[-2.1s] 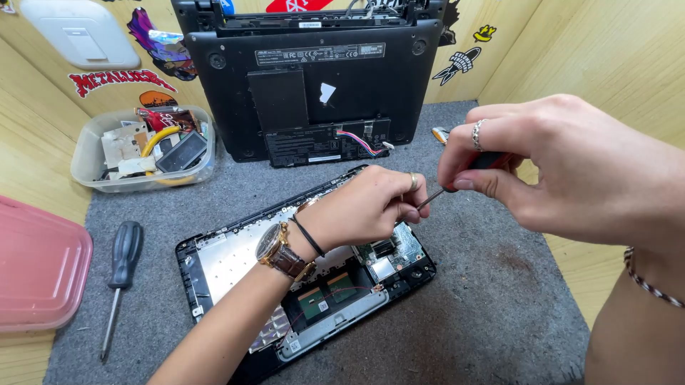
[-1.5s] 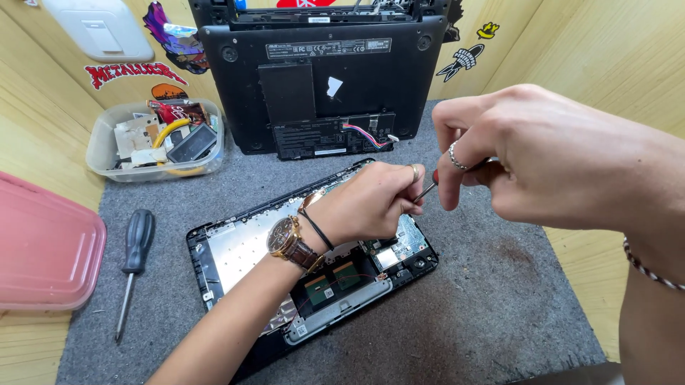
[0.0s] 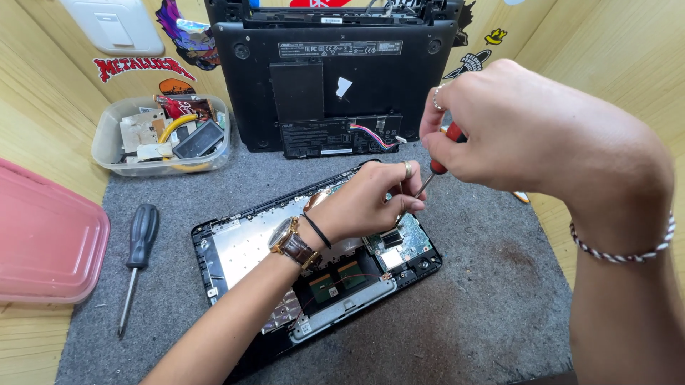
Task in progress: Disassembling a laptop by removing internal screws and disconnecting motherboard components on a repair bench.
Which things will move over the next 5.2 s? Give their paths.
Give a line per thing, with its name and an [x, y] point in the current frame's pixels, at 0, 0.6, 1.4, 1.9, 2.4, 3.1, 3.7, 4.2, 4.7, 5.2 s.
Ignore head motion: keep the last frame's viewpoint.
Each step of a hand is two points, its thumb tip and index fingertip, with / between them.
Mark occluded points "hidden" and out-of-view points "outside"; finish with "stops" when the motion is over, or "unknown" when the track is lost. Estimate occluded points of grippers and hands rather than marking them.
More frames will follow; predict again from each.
red-handled screwdriver: [431, 176] [452, 181] [439, 178] [449, 185] [450, 177] [446, 172] [448, 165] [448, 166] stops
left hand: [416, 200]/[408, 202] [417, 199]/[418, 204] [423, 204]/[425, 202] [402, 198]/[429, 210] [420, 195]/[431, 206] [422, 197]/[424, 205] stops
right hand: [447, 135]/[448, 158] [476, 142]/[480, 183] [465, 160]/[441, 172] [466, 150]/[482, 194] [473, 143]/[476, 185] [463, 156]/[451, 153] [449, 133]/[475, 129] [451, 128]/[472, 132] [451, 128]/[475, 123] [467, 138]/[464, 112]

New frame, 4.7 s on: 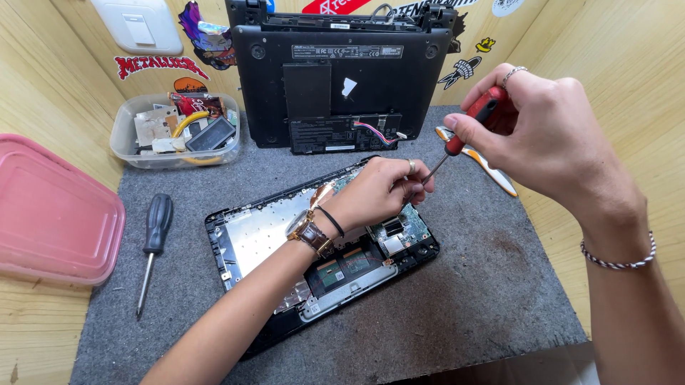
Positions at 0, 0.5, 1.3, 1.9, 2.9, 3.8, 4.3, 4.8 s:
red-handled screwdriver: [444, 158] [443, 160] [446, 168] [443, 165] [452, 160] [436, 165] [431, 171] [420, 102]
left hand: [417, 184]/[426, 193] [417, 187]/[424, 193] [412, 191]/[413, 194] [410, 191]/[410, 192] [413, 192]/[414, 193] [404, 197]/[404, 193] [418, 206]/[401, 197] [384, 148]/[385, 158]
right hand: [450, 124]/[472, 119] [465, 132]/[462, 110] [461, 143]/[467, 130] [458, 138]/[463, 124] [467, 128]/[477, 121] [442, 142]/[463, 93] [453, 139]/[446, 116] [482, 109]/[472, 69]

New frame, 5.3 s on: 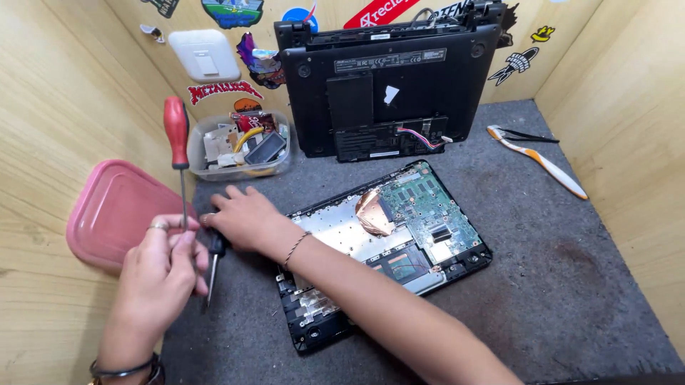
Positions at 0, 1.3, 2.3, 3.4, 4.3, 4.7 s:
red-handled screwdriver: [182, 176] [232, 223] stops
black-handled screwdriver: [216, 250] [485, 176] [486, 182] [488, 183] [474, 182] [464, 183]
pink plastic lid: [123, 212] [123, 212] [270, 212] [241, 134] stops
left hand: [188, 233]/[196, 232] [389, 190]/[375, 178] [278, 263]/[274, 186] [327, 178]/[329, 148] [448, 193]/[455, 181] [449, 199]/[444, 204]
right hand: [225, 232]/[204, 221] [486, 161]/[471, 156] [490, 163]/[479, 158] [494, 163]/[476, 158] [470, 166]/[464, 152] [456, 187]/[465, 142]

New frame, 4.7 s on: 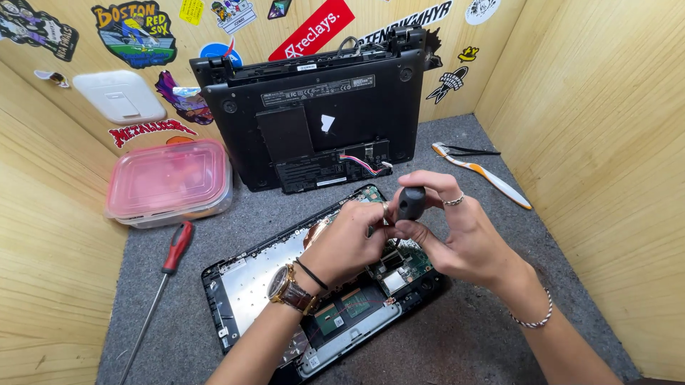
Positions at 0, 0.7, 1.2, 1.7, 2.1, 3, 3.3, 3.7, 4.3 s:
black-handled screwdriver: [402, 217] [401, 219] [406, 228] [407, 222] [378, 184] [181, 312] stops
black tweezers: [471, 151] [471, 151] [471, 151] [471, 151] [471, 151] [413, 220] [413, 208] stops
left hand: [397, 229]/[392, 235] [389, 230]/[385, 230] [406, 238]/[403, 242] [416, 240]/[387, 239] [363, 209]/[359, 208] [379, 237]/[385, 218] [382, 241]/[384, 216] [371, 237]/[377, 243] [365, 239]/[371, 236]
right hand: [396, 222]/[396, 176] [396, 219]/[406, 197] [421, 218]/[403, 191] [415, 209]/[421, 183] [470, 146]/[473, 118] [405, 229]/[402, 218] [395, 224]/[390, 215] [388, 238]/[385, 229] [397, 228]/[395, 229]

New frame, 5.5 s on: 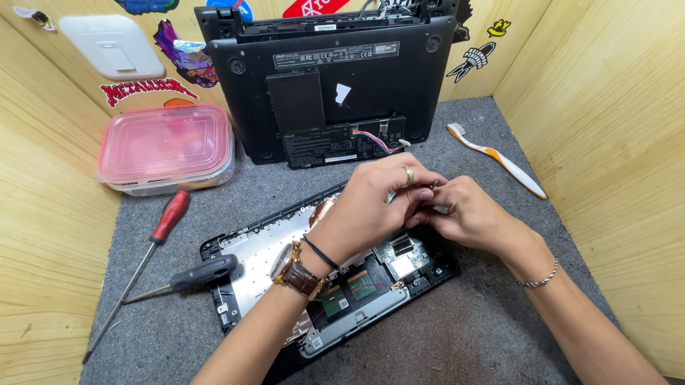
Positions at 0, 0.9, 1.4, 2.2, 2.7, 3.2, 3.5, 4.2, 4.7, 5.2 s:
black tweezers: [425, 196] [429, 204] [436, 204] [450, 214] [424, 196] [406, 182] [392, 186] hidden hidden hidden
left hand: [431, 188]/[443, 181] [440, 201]/[431, 199] [448, 203]/[440, 196] [464, 217]/[454, 206] [442, 197]/[422, 199] [425, 185]/[405, 191] [397, 199]/[405, 156] [375, 230]/[368, 226] [397, 241]/[391, 252] [417, 217]/[407, 211]
right hand: [408, 217]/[416, 218] [421, 218]/[422, 229] [433, 219]/[430, 232] [440, 219]/[454, 234] [427, 217]/[413, 225] [393, 211]/[390, 210] [397, 217]/[398, 222] [400, 183]/[395, 174] [419, 159]/[414, 152] [411, 227]/[417, 228]

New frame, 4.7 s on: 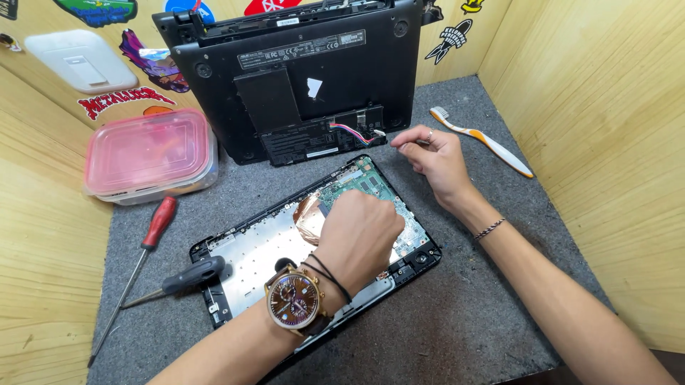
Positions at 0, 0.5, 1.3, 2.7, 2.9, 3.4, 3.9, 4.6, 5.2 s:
black tweezers: hidden hidden [382, 200] [397, 176] [401, 174] hidden hidden hidden hidden
left hand: [378, 230]/[373, 242] [399, 204]/[389, 199] [381, 179]/[381, 177] [401, 183]/[388, 180] [409, 182]/[393, 178] [400, 176]/[393, 167] [405, 188]/[390, 184] [397, 179]/[390, 162] [396, 190]/[395, 175]
right hand: [398, 146]/[392, 138] [391, 215]/[397, 215] [399, 201]/[388, 191] [398, 191]/[398, 205] [403, 191]/[405, 207] [397, 201]/[402, 208] [404, 195]/[412, 210] [393, 192]/[399, 204] [403, 202]/[403, 208]

